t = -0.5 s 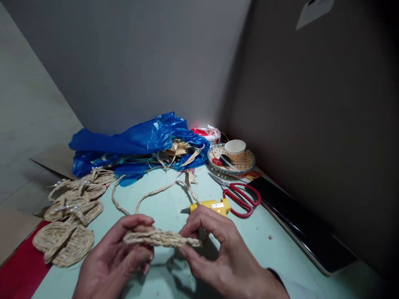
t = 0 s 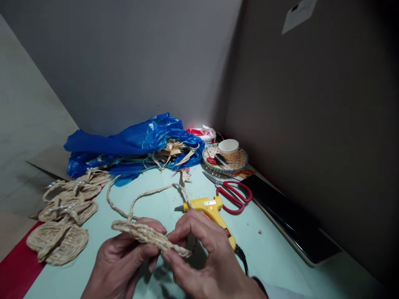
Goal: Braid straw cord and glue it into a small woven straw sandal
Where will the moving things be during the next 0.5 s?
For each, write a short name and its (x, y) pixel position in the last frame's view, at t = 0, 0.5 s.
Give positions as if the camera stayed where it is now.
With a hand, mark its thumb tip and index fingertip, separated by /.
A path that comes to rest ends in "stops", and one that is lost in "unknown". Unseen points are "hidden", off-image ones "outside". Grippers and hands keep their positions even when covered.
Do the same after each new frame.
woven straw sandal sole with trailing braided cord: (145, 234) (136, 245)
left hand: (164, 237)/(160, 233) (165, 248)/(155, 246)
right hand: (167, 251)/(171, 249) (159, 265)/(166, 247)

